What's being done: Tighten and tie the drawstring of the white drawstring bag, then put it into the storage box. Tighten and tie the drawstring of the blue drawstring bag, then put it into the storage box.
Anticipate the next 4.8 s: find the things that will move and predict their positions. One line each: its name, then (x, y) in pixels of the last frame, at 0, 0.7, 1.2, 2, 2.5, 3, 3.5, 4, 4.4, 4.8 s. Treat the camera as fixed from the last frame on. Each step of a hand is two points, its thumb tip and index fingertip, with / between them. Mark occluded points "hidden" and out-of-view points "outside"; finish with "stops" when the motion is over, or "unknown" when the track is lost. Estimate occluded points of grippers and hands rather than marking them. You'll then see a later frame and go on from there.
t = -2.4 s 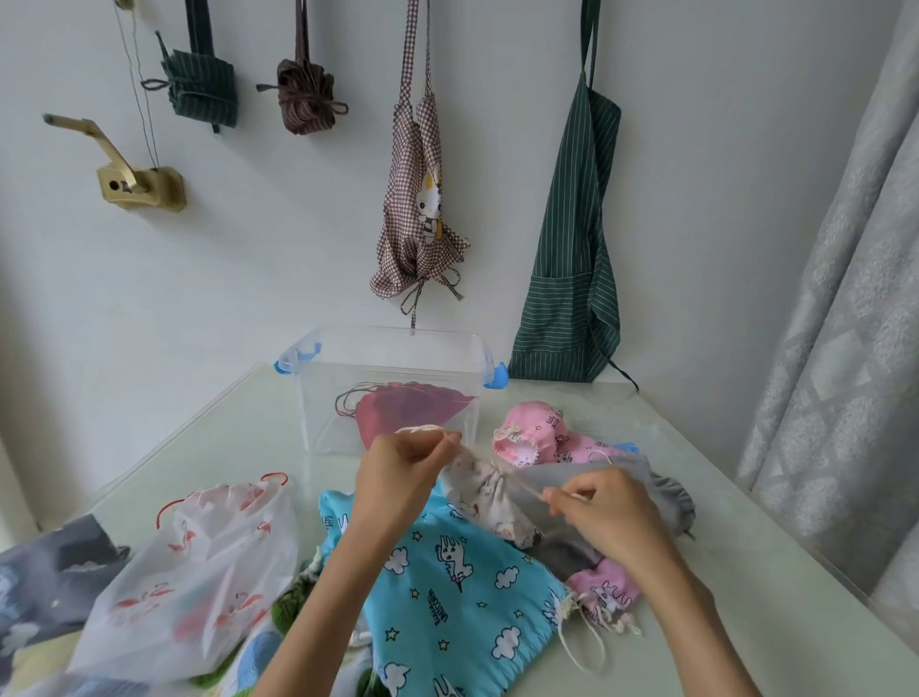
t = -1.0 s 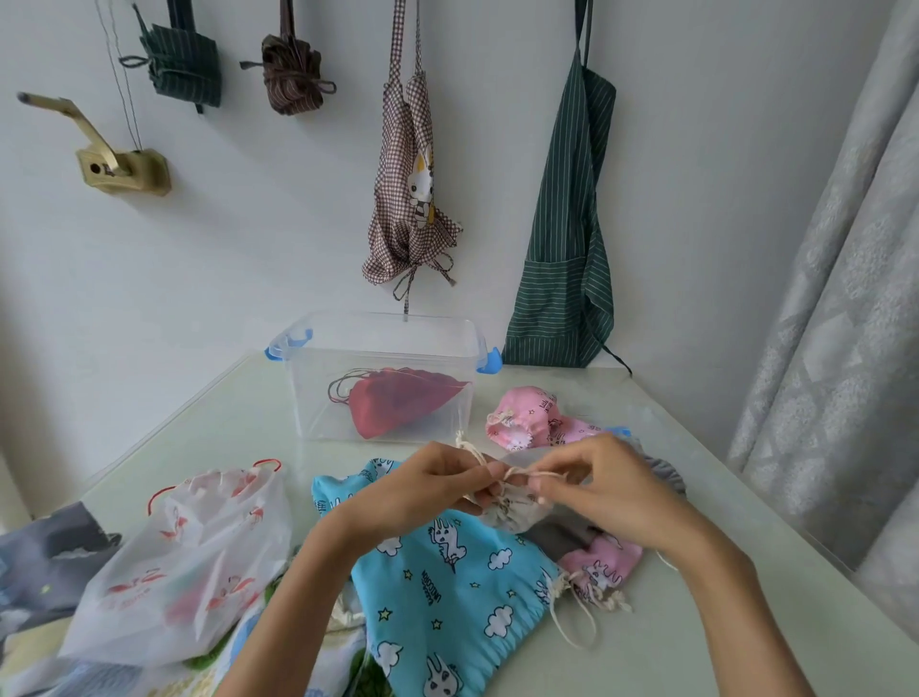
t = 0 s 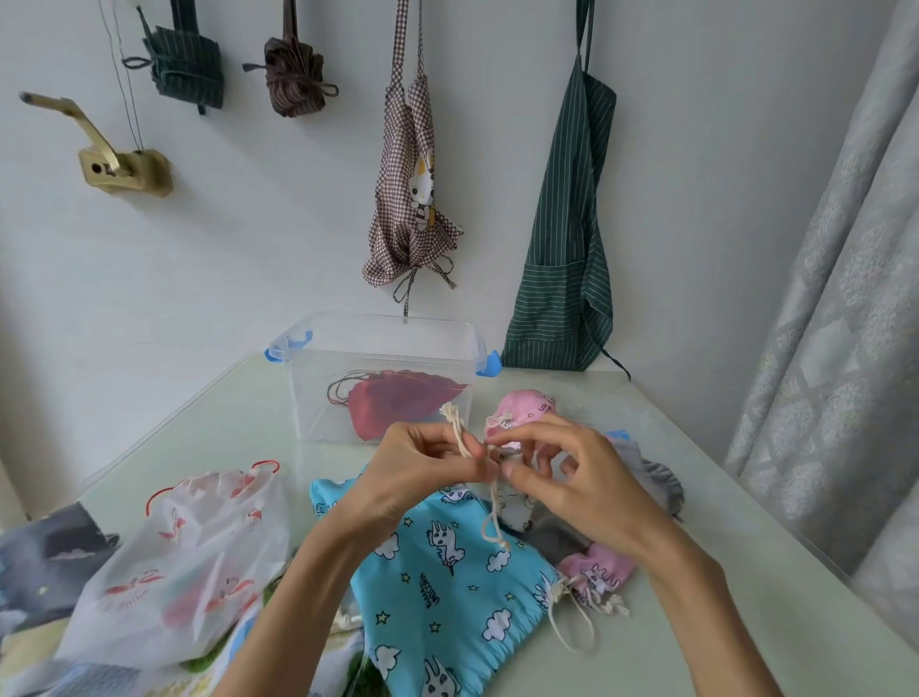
small white cloth drawstring bag: (514, 496) (500, 487) (499, 482) (498, 474) (480, 380) (437, 295) (422, 407) stops
blue unicorn-print drawstring bag: (442, 582) (442, 582) (442, 582) (442, 582) (442, 582) (442, 582) (442, 582) (442, 582) (442, 582) (458, 480)
left hand: (500, 478)/(486, 468) (486, 433)/(479, 422) (493, 434)/(492, 420) (480, 439)/(471, 455) (457, 416)/(465, 397) (401, 297)/(399, 298) (436, 349)/(410, 361) (436, 340)/(422, 338) (398, 491)/(319, 509) (406, 391)/(385, 408)
right hand: (498, 469)/(481, 444) (498, 437)/(491, 441) (501, 436)/(498, 433) (487, 488)/(489, 426) (493, 339)/(483, 305) (484, 310)/(465, 288) (464, 347)/(447, 349) (483, 388)/(463, 356) (504, 546)/(529, 529) (555, 458)/(552, 456)

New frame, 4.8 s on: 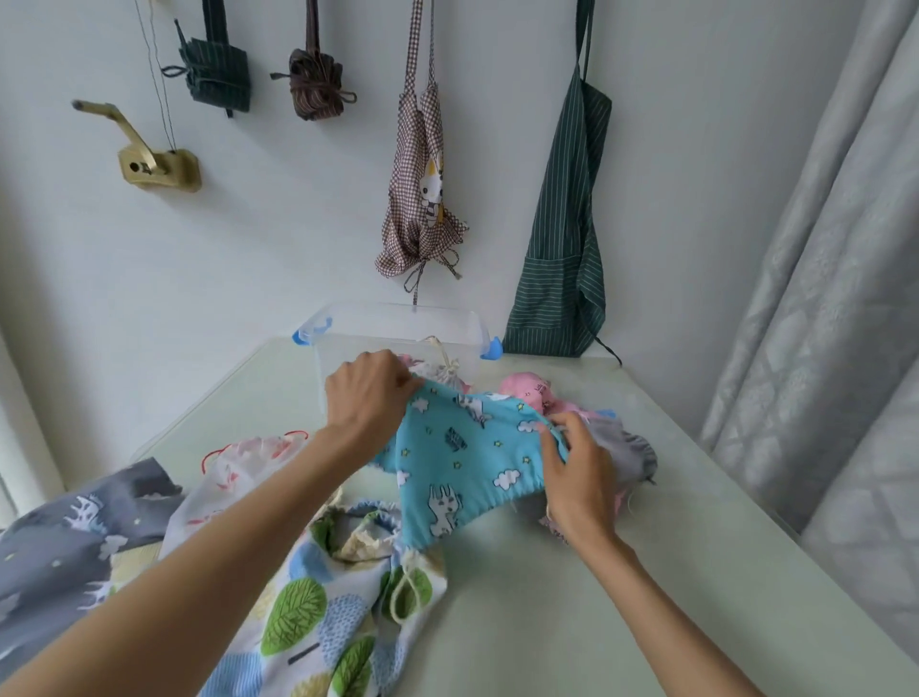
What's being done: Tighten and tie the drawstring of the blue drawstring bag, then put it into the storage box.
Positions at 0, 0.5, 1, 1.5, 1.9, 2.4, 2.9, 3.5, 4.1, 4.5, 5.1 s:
blue unicorn-print drawstring bag: (462, 448) (472, 475) (475, 478) (474, 475) (472, 478) (482, 474) (475, 477) (466, 483) (463, 455) (457, 476) (451, 488)
left hand: (421, 370)/(403, 384) (422, 437)/(400, 459) (380, 538)/(380, 529) (333, 546)/(344, 499) (469, 598)/(459, 582) (489, 548)/(468, 565) (466, 538)/(440, 536) (463, 560)/(486, 579) (423, 382)/(443, 381) (436, 418)/(448, 420) (470, 410)/(490, 418)
right hand: (545, 427)/(543, 425) (537, 540)/(544, 518) (600, 550)/(626, 594) (655, 569)/(655, 566) (552, 581)/(556, 584) (561, 553)/(578, 583) (566, 556)/(583, 590) (535, 568)/(538, 598) (503, 429)/(498, 418) (486, 461)/(483, 462) (486, 471)/(488, 454)

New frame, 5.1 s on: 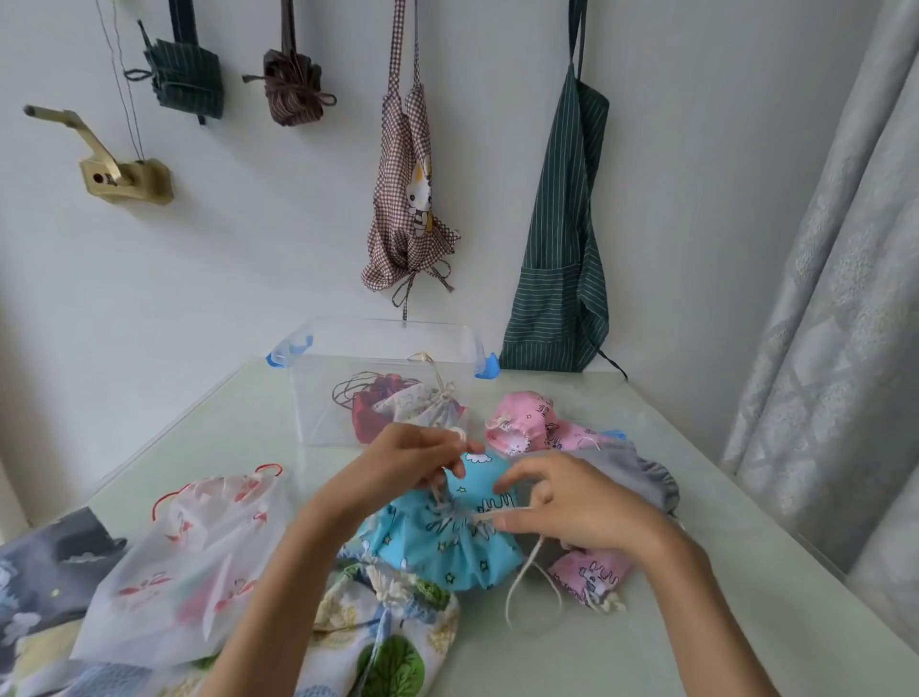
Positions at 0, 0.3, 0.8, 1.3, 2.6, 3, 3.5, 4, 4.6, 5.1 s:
blue unicorn-print drawstring bag: (445, 529) (440, 517) (453, 544) (462, 526) (462, 530) (458, 523) (456, 509) (467, 516) stops
left hand: (464, 442)/(487, 452) (535, 528)/(520, 565) (514, 494)/(521, 546) (497, 450)/(518, 483) (495, 457)/(498, 478) (493, 478)/(497, 457) (481, 443)/(483, 432) (512, 454)/(500, 459) (500, 442)/(487, 458) (486, 432)/(487, 447)
right hand: (484, 517)/(486, 494) (533, 476)/(579, 526) (523, 443)/(494, 432) (536, 439)/(534, 443) (514, 457)/(509, 451) (489, 483)/(475, 473) (487, 464)/(480, 470) (528, 442)/(526, 459) (568, 427)/(586, 433) (529, 442)/(514, 426)

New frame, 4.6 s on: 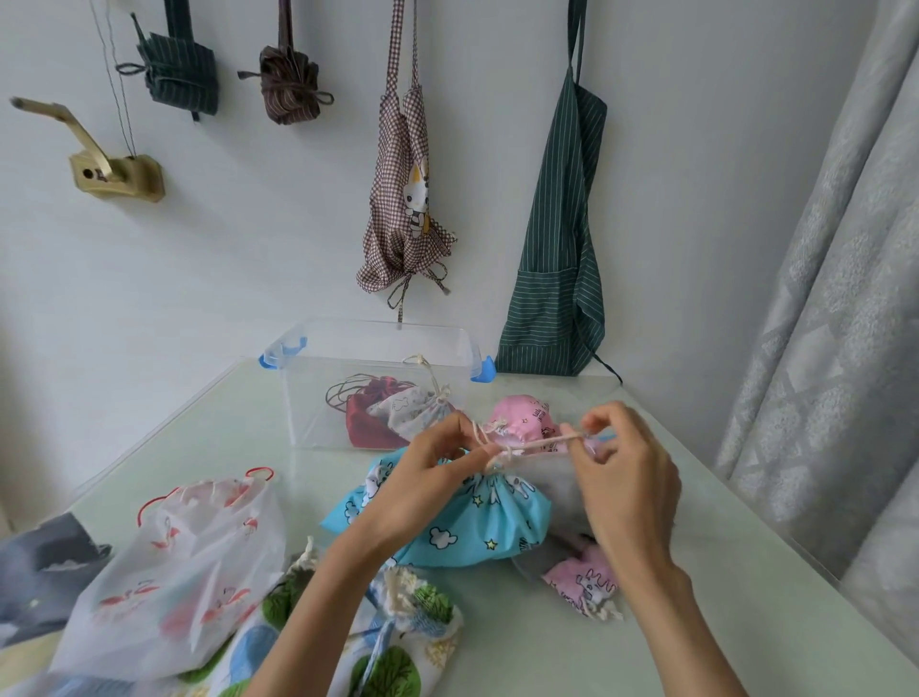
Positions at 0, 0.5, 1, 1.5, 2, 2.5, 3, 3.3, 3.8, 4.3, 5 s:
blue unicorn-print drawstring bag: (462, 520) (463, 519) (464, 494) (457, 508) (455, 518) (454, 547) (464, 552) (461, 546) (462, 547) (466, 545) (462, 537)
left hand: (497, 447)/(484, 463) (484, 437)/(484, 451) (460, 408)/(457, 432) (446, 426)/(452, 431) (462, 435)/(463, 453) (558, 584)/(543, 611) (523, 497)/(509, 534) (505, 479)/(520, 505) (504, 476)/(515, 506) (512, 480)/(516, 490) (499, 488)/(499, 478)
right hand: (565, 431)/(584, 438) (527, 447)/(511, 431) (537, 430)/(542, 438) (517, 460)/(521, 469) (518, 471)/(525, 479) (529, 434)/(565, 489) (544, 519)/(514, 488) (530, 471)/(526, 484) (563, 468)/(540, 441) (511, 505)/(506, 498) (496, 486)/(476, 473)

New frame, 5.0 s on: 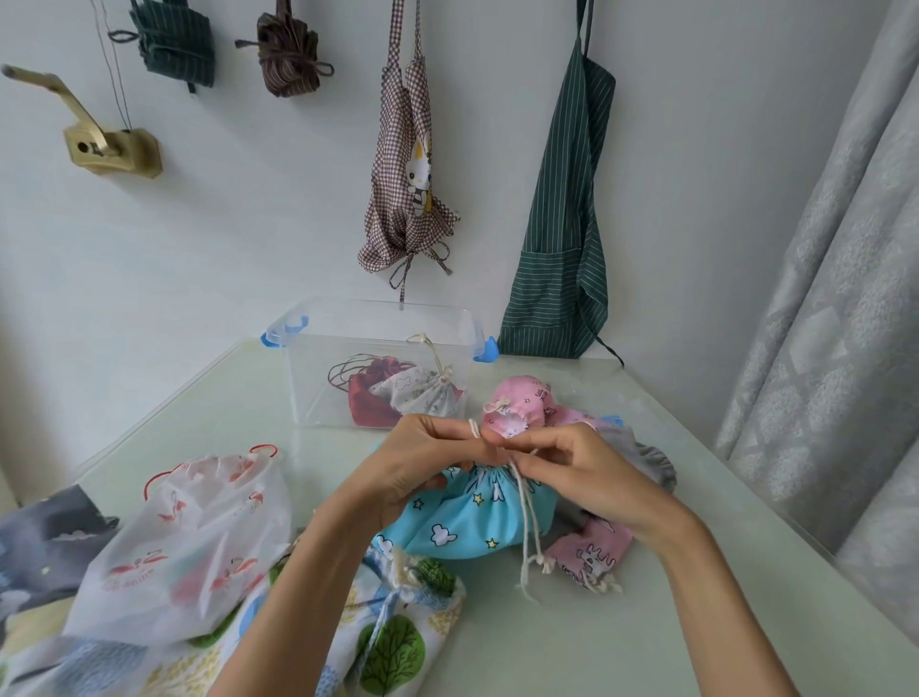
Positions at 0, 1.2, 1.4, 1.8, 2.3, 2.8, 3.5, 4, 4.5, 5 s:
blue unicorn-print drawstring bag: (467, 510) (472, 491) (471, 489) (471, 489) (486, 489) (439, 508) (434, 445) (414, 255) (405, 370) (398, 363)
left hand: (503, 463)/(503, 453) (506, 418)/(497, 415) (496, 403)/(484, 419) (503, 418)/(485, 440) (522, 421)/(502, 444) (453, 443)/(447, 440) (413, 380)/(412, 378) (389, 203)/(389, 200) (413, 331)/(384, 365) (368, 396)/(381, 378)
right hand: (500, 461)/(481, 449) (513, 413)/(506, 413) (541, 401)/(540, 405) (562, 399)/(569, 422) (616, 354)/(619, 423) (487, 533)/(480, 490) (480, 445)/(476, 416) (458, 258)/(452, 225) (453, 338)/(464, 365) (451, 419)/(441, 409)

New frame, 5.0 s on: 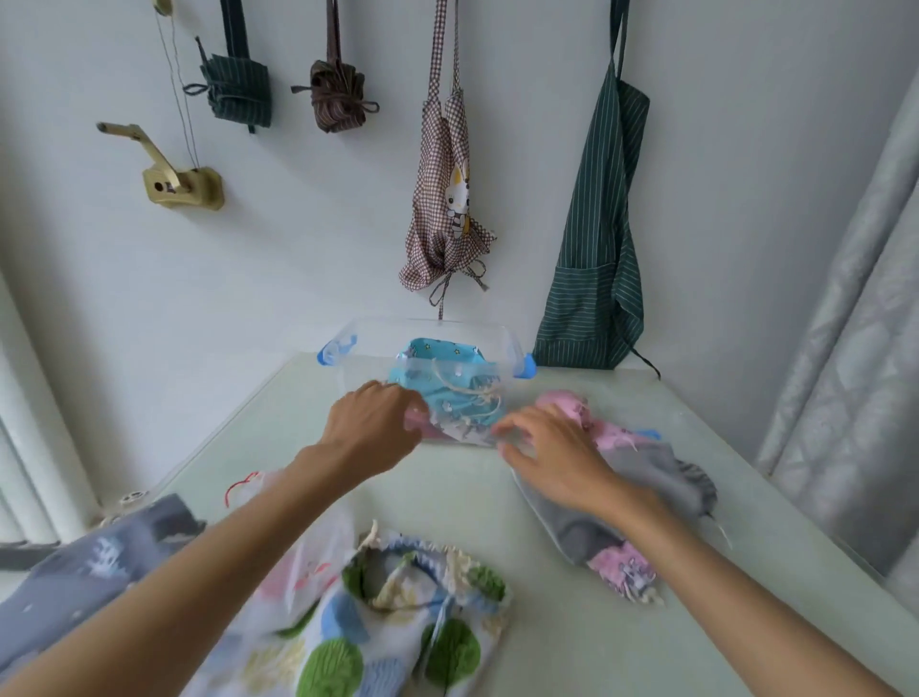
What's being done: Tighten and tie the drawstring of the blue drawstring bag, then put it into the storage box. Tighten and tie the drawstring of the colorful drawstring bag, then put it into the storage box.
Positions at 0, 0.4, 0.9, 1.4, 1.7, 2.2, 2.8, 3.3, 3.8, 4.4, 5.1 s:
colorful leaf-print drawstring bag: (373, 632) outside (403, 579) (517, 531) (525, 530) (517, 535) (531, 530) (504, 529) (506, 537) (519, 548) (527, 528)
translucent plastic bag with red print: (294, 568) (294, 568) (342, 526) (382, 430) (387, 468) stops
dark gray unicorn-print bag: (86, 575) (86, 575) (183, 676) (323, 603) (262, 648) stops
left hand: (419, 420)/(430, 402) (390, 566)/(385, 528) (423, 389)/(427, 390) (454, 476)/(452, 460) (434, 539)/(432, 557) (398, 555)/(406, 550) (428, 560)/(410, 593) (362, 565)/(363, 571) (393, 564)/(381, 492) (399, 603)/(381, 599) (467, 599)/(450, 551)
right hand: (497, 442)/(487, 432) (446, 616)/(463, 586) (552, 410)/(528, 399) (597, 460)/(580, 448) (627, 543)/(617, 543) (598, 569)/(594, 565) (678, 576)/(664, 559) (725, 589)/(739, 632) (596, 607)/(641, 656) (695, 606)/(703, 617) (594, 620)/(626, 601)

